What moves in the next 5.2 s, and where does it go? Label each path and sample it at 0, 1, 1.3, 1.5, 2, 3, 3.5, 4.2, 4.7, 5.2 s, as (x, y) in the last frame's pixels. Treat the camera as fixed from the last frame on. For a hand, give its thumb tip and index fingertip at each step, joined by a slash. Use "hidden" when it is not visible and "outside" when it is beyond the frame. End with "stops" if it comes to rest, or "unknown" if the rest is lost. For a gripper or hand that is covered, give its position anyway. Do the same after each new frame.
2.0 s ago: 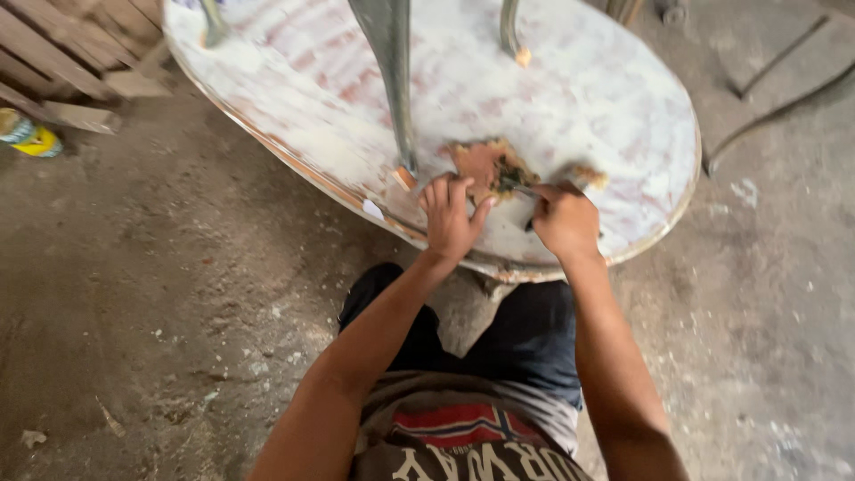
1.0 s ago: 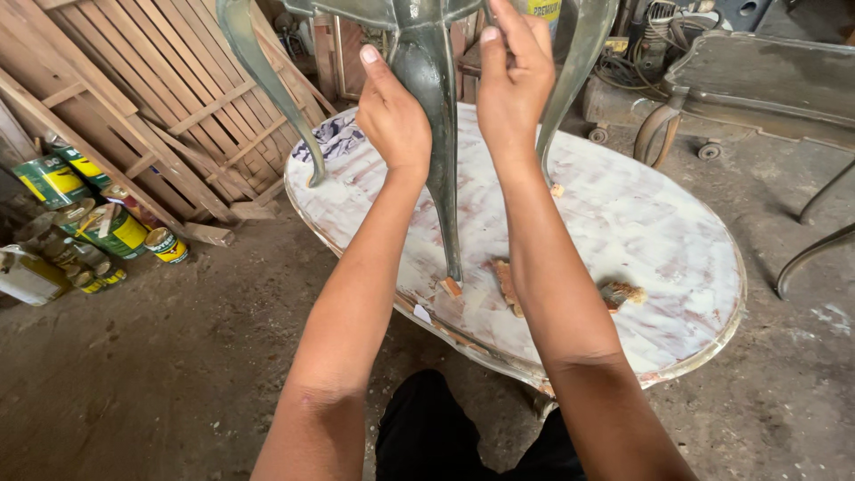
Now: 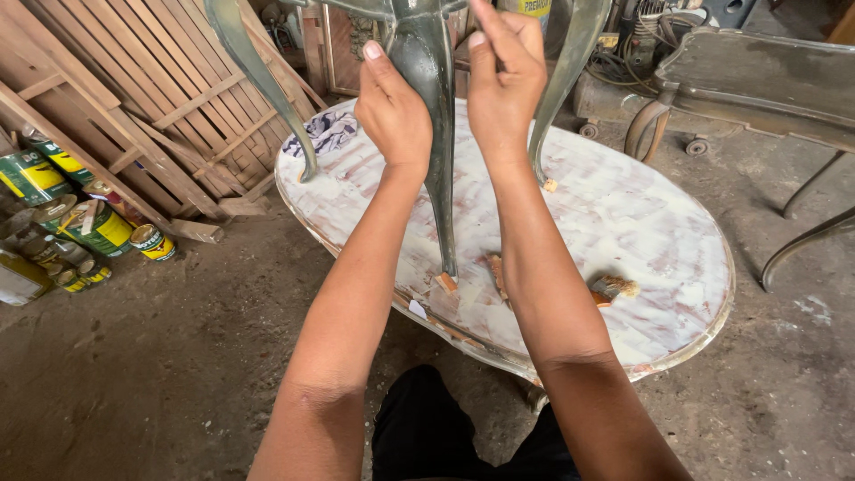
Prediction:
thin metal putty knife: (472, 12) (474, 7) (484, 6) (469, 9) (496, 4) (473, 5) outside (497, 0) (486, 11) (475, 22)
right hand: (477, 33)/outside (476, 28)/outside (485, 22)/outside (475, 28)/outside (493, 20)/outside (482, 19)/outside (497, 18)/outside (498, 18)/outside (519, 6)/outside (505, 8)/outside

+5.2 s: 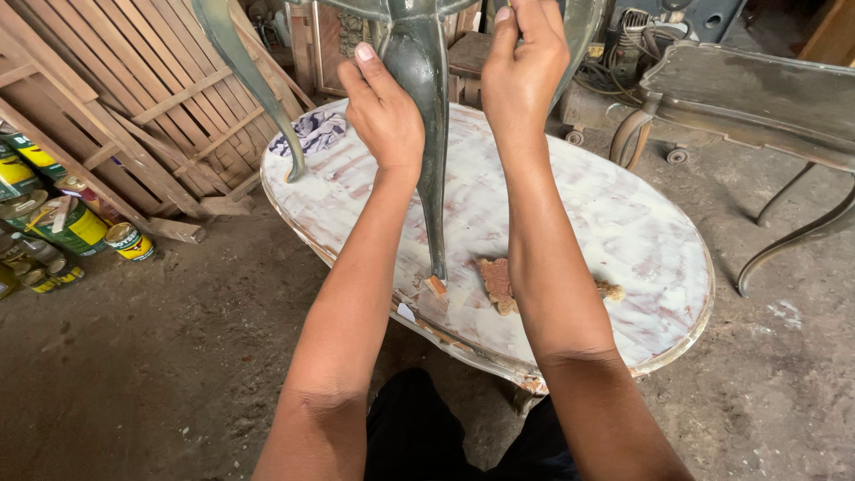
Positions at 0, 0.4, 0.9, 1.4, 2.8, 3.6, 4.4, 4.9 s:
thin metal putty knife: (472, 27) (463, 35) (482, 23) (493, 9) (450, 3) (446, 6) outside (441, 6)
right hand: (502, 15)/outside (473, 49)/(462, 34) (480, 44)/(476, 14) (495, 30)/outside (459, 25)/outside (465, 33)/outside (459, 33)/outside (463, 26)/outside

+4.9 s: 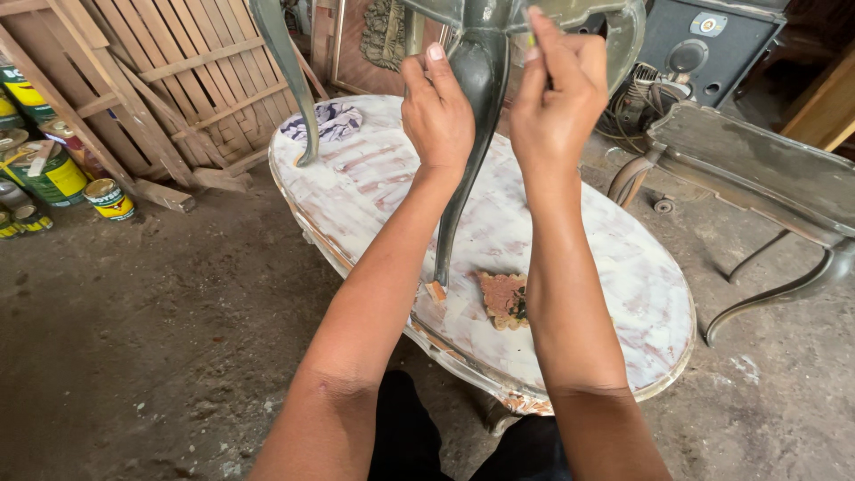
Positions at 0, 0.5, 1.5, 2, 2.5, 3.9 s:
thin metal putty knife: (522, 21) (525, 52) (607, 321) (575, 332) (641, 301) outside
scalloped wooden palette with dark putty: (505, 297) (505, 297) (505, 297) (526, 296) (552, 287) outside
left hand: (436, 50)/(433, 63) (427, 54)/(420, 53) (564, 329)/(550, 314) (493, 342)/(513, 270) (527, 326)/(526, 257) outside
right hand: (537, 45)/(537, 6) (543, 83)/(546, 49) (607, 352)/(605, 326) (589, 355)/(583, 337) (663, 329)/(658, 308) outside

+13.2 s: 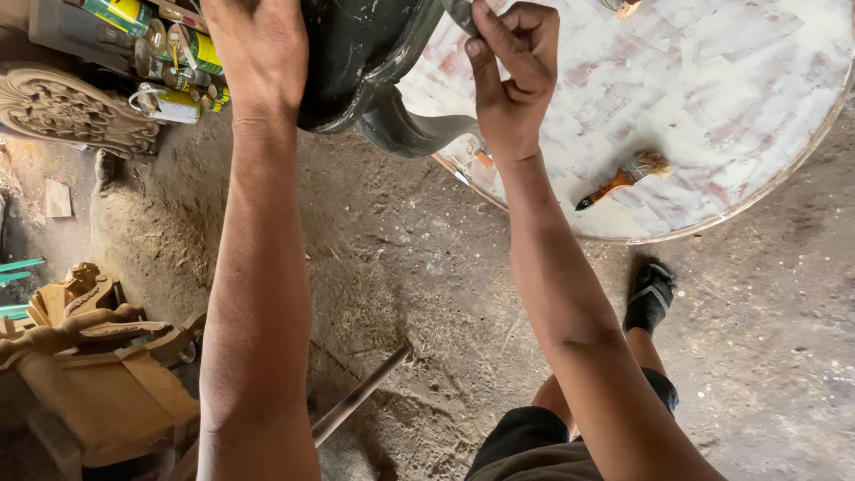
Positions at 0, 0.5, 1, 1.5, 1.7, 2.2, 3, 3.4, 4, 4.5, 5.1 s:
thin metal putty knife: (461, 15) (459, 24) (469, 33) (483, 35) (469, 9) (478, 1) outside outside (461, 20) (467, 21) outside
right hand: (471, 45)/(481, 16) (479, 73)/(474, 43) (485, 67)/(483, 44) (497, 63)/(490, 54) (474, 45)/(468, 53) (494, 31)/(486, 21) (464, 31)/outside (497, 21)/outside (466, 55)/(468, 16) (472, 56)/(468, 18) (485, 9)/outside

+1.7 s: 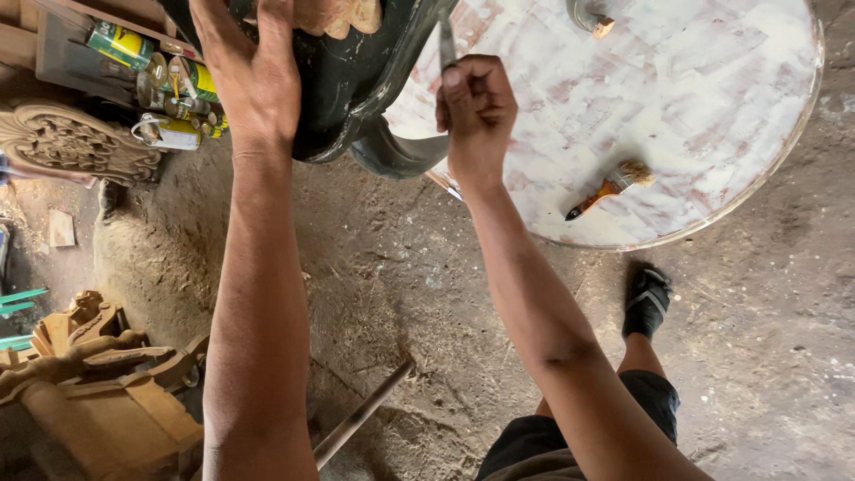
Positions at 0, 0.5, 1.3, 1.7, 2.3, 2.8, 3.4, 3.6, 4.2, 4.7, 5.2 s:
thin metal putty knife: (446, 44) (453, 38) (448, 24) (468, 8) (439, 55) (444, 55) outside (437, 34) (484, 6) (450, 21) (456, 30)
left hand: outside outside (278, 5)/outside outside outside outside outside outside outside outside outside
right hand: (452, 76)/(448, 83) (469, 63)/(462, 54) (443, 64)/(455, 26) (472, 53)/(475, 26) (446, 85)/(444, 51) (451, 86)/(444, 53) (462, 43)/(463, 2) (456, 72)/(448, 37) (492, 42)/(487, 5) (455, 62)/(459, 18) (462, 56)/(459, 21)

